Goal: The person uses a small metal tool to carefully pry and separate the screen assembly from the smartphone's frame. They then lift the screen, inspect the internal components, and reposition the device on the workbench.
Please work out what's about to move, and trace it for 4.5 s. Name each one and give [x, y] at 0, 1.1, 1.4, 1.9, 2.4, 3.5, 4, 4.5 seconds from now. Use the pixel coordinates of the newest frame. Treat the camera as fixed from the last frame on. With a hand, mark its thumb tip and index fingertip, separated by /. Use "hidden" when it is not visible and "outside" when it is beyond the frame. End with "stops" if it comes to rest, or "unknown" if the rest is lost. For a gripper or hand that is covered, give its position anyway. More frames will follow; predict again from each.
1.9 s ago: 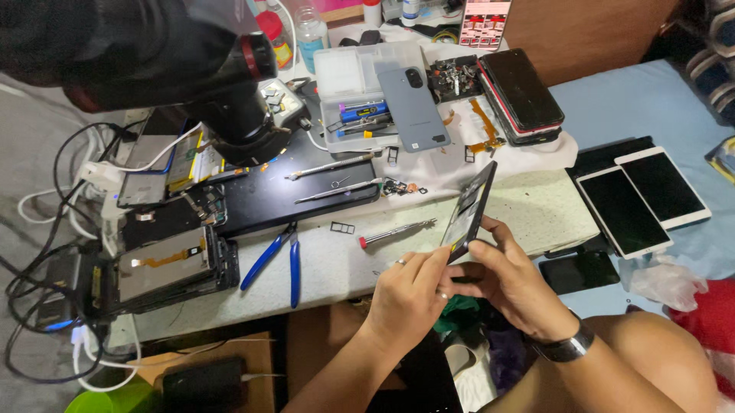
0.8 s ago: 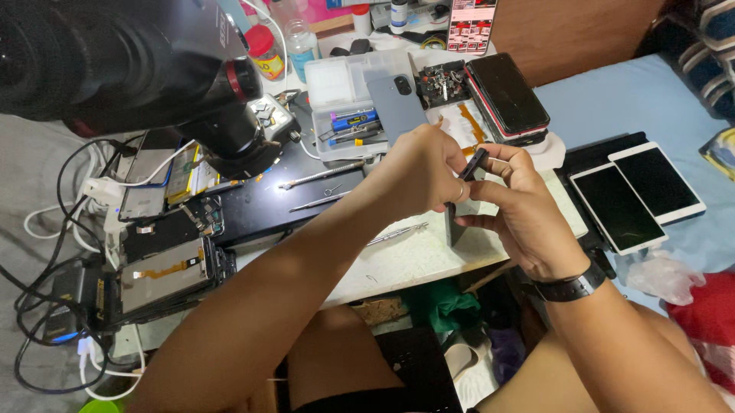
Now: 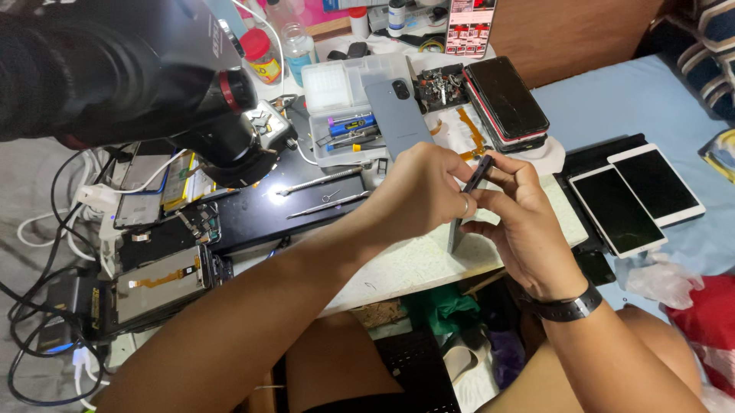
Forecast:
left hand: [469, 208]/[473, 191] [472, 216]/[471, 193] [474, 217]/[472, 196] [461, 226]/[470, 202] [462, 223]/[468, 196] [471, 240]/[466, 198] [470, 241]/[469, 206] [464, 230]/[463, 196]
right hand: [483, 190]/[490, 157] [480, 202]/[486, 157] [474, 206]/[487, 157] [470, 206]/[485, 158] [467, 210]/[485, 159] [470, 222]/[490, 159] [473, 220]/[494, 157] [478, 224]/[498, 158]

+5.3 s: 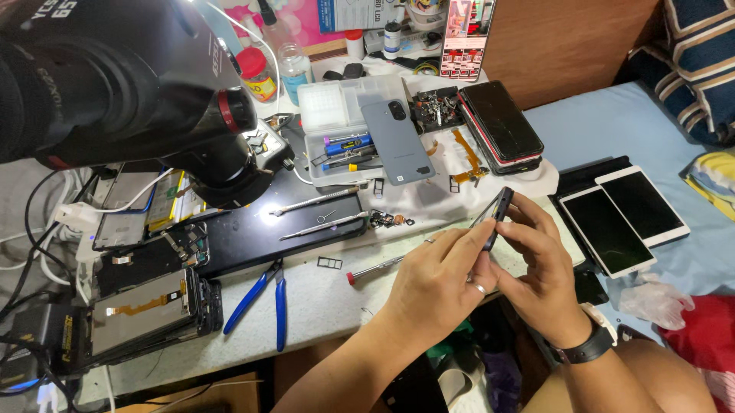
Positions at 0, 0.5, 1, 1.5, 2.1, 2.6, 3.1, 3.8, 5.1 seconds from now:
left hand: [485, 260]/[487, 219] [495, 277]/[503, 227] [494, 262]/[501, 224] [483, 257]/[484, 225] [486, 257]/[486, 235] [485, 258]/[487, 234] [481, 256]/[483, 234] [477, 256]/[482, 233] [472, 263]/[476, 238]
right hand: [480, 264]/[501, 223] [485, 265]/[517, 228] [487, 261]/[509, 225] [490, 256]/[506, 224] [492, 257]/[514, 227] stops

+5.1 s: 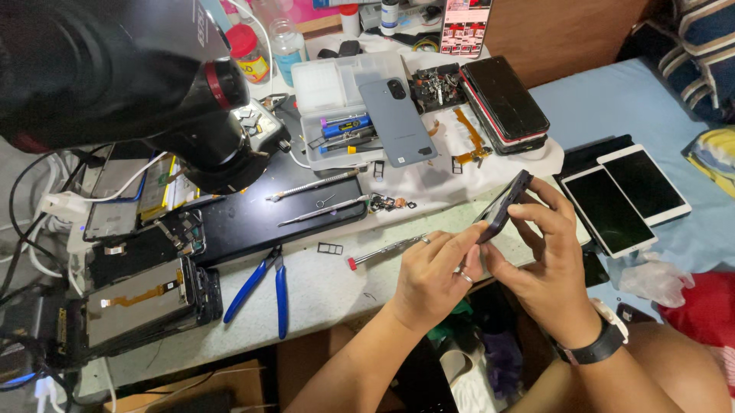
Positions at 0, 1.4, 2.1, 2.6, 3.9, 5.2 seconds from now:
dark smartphone with back cover removed: [502, 206] [499, 208] [497, 207] [497, 207] [504, 205] [509, 231]
left hand: [475, 248]/[480, 222] [466, 266]/[471, 229] [464, 255]/[468, 228] [460, 255]/[465, 228] [460, 258]/[477, 222] [505, 264]/[493, 256]
right hand: [486, 251]/[517, 206] [477, 256]/[517, 205] [471, 259]/[531, 185] [472, 258]/[517, 187] [467, 258]/[523, 190] [489, 278]/[539, 201]

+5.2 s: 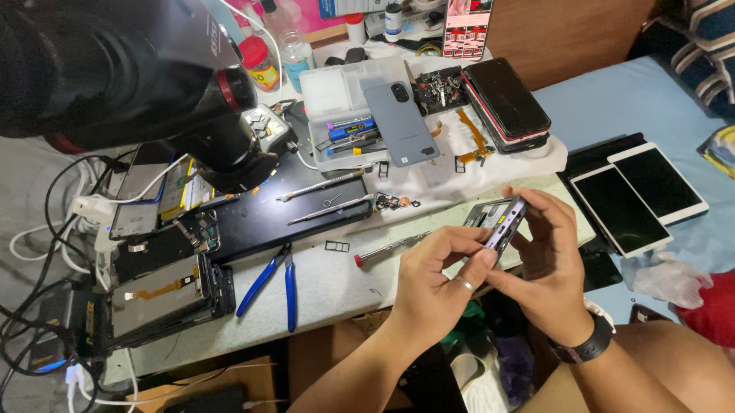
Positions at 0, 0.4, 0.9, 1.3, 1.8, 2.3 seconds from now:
dark smartphone with back cover removed: [496, 225] [492, 229] [510, 223] [524, 221] [506, 219] [527, 217]
left hand: [491, 256]/[480, 249] [486, 257]/[476, 250] [398, 249]/[402, 257] [424, 249]/[415, 235] [428, 263]/[412, 232] [387, 266]/[383, 250]
right hand: [479, 271]/[525, 195] [481, 278]/[527, 202] [576, 246]/[571, 179] [609, 221]/[565, 174] [578, 256]/[571, 177] [542, 258]/[605, 194]

